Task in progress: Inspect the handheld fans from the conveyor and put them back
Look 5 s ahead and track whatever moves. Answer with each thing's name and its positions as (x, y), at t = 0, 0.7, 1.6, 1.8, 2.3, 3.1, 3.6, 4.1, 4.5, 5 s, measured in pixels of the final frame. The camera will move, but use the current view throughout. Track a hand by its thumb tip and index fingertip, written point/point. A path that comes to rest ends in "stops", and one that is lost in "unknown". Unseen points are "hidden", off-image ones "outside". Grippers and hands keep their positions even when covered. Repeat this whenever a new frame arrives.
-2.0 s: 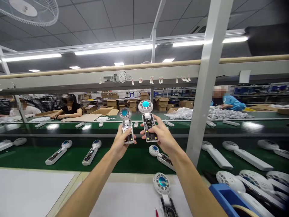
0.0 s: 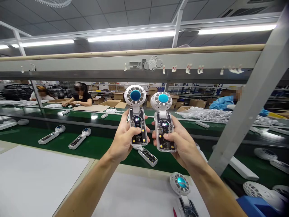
white handheld fan: (137, 116) (135, 117) (123, 128) (136, 145) (73, 143) stops
white handheld fan: (163, 121) hidden (183, 137) (157, 144) (134, 152) stops
white handheld fan: (146, 154) (146, 154) (146, 154) (146, 154) (111, 148) (111, 127) hidden hidden (146, 120) (137, 116)
white handheld fan: (267, 166) (267, 166) (267, 166) (267, 166) (159, 151) (157, 144) (160, 117) (175, 111) (172, 113) (170, 116)
left hand: (144, 127)/(137, 110) (143, 127)/(135, 110) (136, 124)/(131, 123) (142, 140)/(138, 138) (120, 141)/(116, 141) (114, 130)/(113, 131) (132, 125)/(129, 113) (142, 133)/(136, 110) (143, 133)/(136, 110) (141, 133)/(129, 106)
right hand: (162, 133)/(159, 114) (161, 133)/(159, 114) (169, 125)/(167, 127) (149, 137)/(152, 138) (152, 149)/(156, 150) (157, 142)/(158, 142) (162, 127)/(158, 117) (169, 128)/(168, 111) (166, 130)/(168, 111) (166, 133)/(166, 109)

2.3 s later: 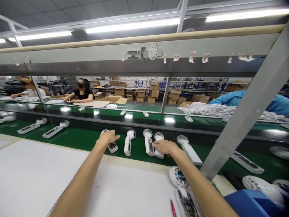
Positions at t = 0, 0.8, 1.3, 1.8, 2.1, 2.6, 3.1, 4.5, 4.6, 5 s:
white handheld fan: (110, 142) (109, 121) hidden hidden hidden hidden (130, 105) (107, 118) (121, 122) (131, 141)
white handheld fan: (159, 145) (157, 139) (160, 110) (182, 100) (178, 102) (175, 105) (176, 106) hidden hidden (168, 143)
left hand: (120, 135)/(116, 135) (114, 125)/(113, 125) (130, 118)/(127, 107) (140, 126)/(134, 103) (141, 126)/(134, 103) (138, 126)/(127, 99) (139, 121)/(130, 101) (124, 113)/(119, 113) (133, 120)/(129, 118) (137, 137)/(132, 136)
right hand: (152, 143)/(156, 144) (157, 136)/(158, 136) (161, 121)/(158, 111) (168, 121)/(168, 104) (165, 123)/(168, 104) (165, 126)/(166, 102) (168, 124)/(165, 103) unknown

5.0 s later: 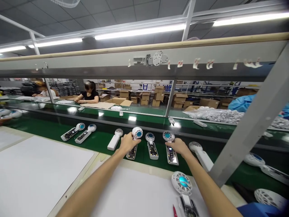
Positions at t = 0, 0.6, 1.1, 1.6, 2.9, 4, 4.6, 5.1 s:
white handheld fan: (134, 142) (41, 124) stops
white handheld fan: (171, 147) (65, 130) stops
white handheld fan: (115, 139) (108, 137) (125, 116) (141, 115) (143, 117) (144, 119) (138, 126) (58, 119)
white handheld fan: (152, 146) (142, 145) (148, 121) (173, 117) (177, 116) (180, 115) (181, 116) (178, 125)
left hand: (140, 140)/(135, 138) (112, 136)/(108, 134) (127, 117)/(129, 114) (148, 126)/(142, 111) (151, 131)/(144, 112) (151, 133)/(146, 115) (150, 122)/(141, 119) (86, 108)/(82, 112)
right hand: (165, 142)/(168, 144) (138, 147)/(140, 148) (150, 124)/(146, 123) (168, 130)/(169, 110) (171, 130)/(171, 108) (172, 129)/(172, 107) (173, 124)/(174, 109) unknown

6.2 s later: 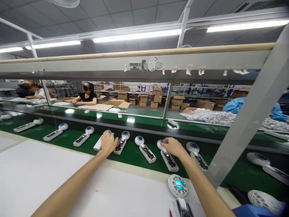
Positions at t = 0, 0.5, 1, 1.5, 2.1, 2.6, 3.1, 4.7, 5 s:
white handheld fan: (167, 156) (92, 145) stops
white handheld fan: (102, 141) (97, 138) hidden hidden (143, 122) (139, 120) (139, 121) (128, 153) (135, 150)
white handheld fan: (145, 149) (153, 141) hidden (188, 120) (172, 122) (173, 122) (175, 123) (155, 158) (161, 158)
left hand: (118, 139)/(115, 135) (104, 133)/(104, 135) (132, 126)/(124, 110) (147, 133)/(138, 108) (148, 134)/(140, 110) (148, 137)/(139, 110) (149, 134)/(139, 111) (146, 138)/(142, 138) (138, 144)/(134, 143)

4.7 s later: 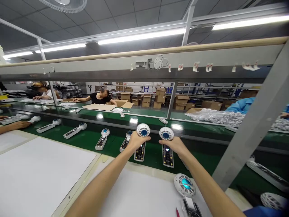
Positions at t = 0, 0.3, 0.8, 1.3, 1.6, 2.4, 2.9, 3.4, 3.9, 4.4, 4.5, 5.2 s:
white handheld fan: (141, 142) (148, 144) (72, 129) stops
white handheld fan: (167, 146) (169, 152) (169, 156) stops
white handheld fan: (126, 142) (126, 142) (120, 140) (156, 115) (180, 113) (161, 112) (161, 113) (156, 113) (150, 112) (148, 110) (148, 112) (106, 117)
white handheld fan: outside outside (180, 153) (199, 121) (199, 115) (185, 115) (189, 114) (190, 114) (192, 113) (186, 114) (186, 114) (180, 126)
left hand: (151, 137)/(146, 136) (142, 143)/(138, 142) (122, 139)/(120, 139) (146, 120)/(145, 114) (160, 127)/(149, 109) (159, 129)/(148, 107) (161, 134)/(149, 108) (158, 130)/(147, 109) (153, 128)/(146, 110) (154, 125)/(146, 109) (155, 123)/(147, 110) (122, 110)/(118, 114)
right hand: (158, 140)/(161, 143) (163, 147)/(167, 148) (168, 153)/(171, 153) (170, 127)/(168, 124) (177, 129)/(176, 115) (175, 129)/(177, 108) (178, 131)/(180, 108) (177, 129)/(178, 109) (179, 128)/(181, 108) (176, 129)/(178, 109) (176, 128)/(179, 108) unknown

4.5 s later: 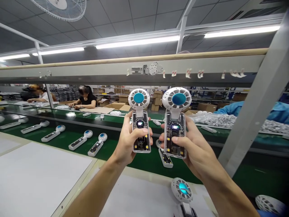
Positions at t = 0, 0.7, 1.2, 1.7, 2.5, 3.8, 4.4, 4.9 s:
white handheld fan: (140, 120) (100, 122) (136, 127) (133, 143) (99, 145) stops
white handheld fan: (176, 122) (174, 130) (172, 134) (165, 152) (150, 150) stops
white handheld fan: (165, 156) (165, 156) (165, 156) (165, 156) (141, 140) (184, 147) (184, 152) (185, 155)
left hand: (150, 128)/(142, 114) (118, 115)/(114, 119) (136, 128)/(133, 122) (133, 142)/(131, 141) (137, 137)/(135, 137) (172, 160)/(164, 133) (171, 171)/(166, 134) (172, 162)/(166, 138)

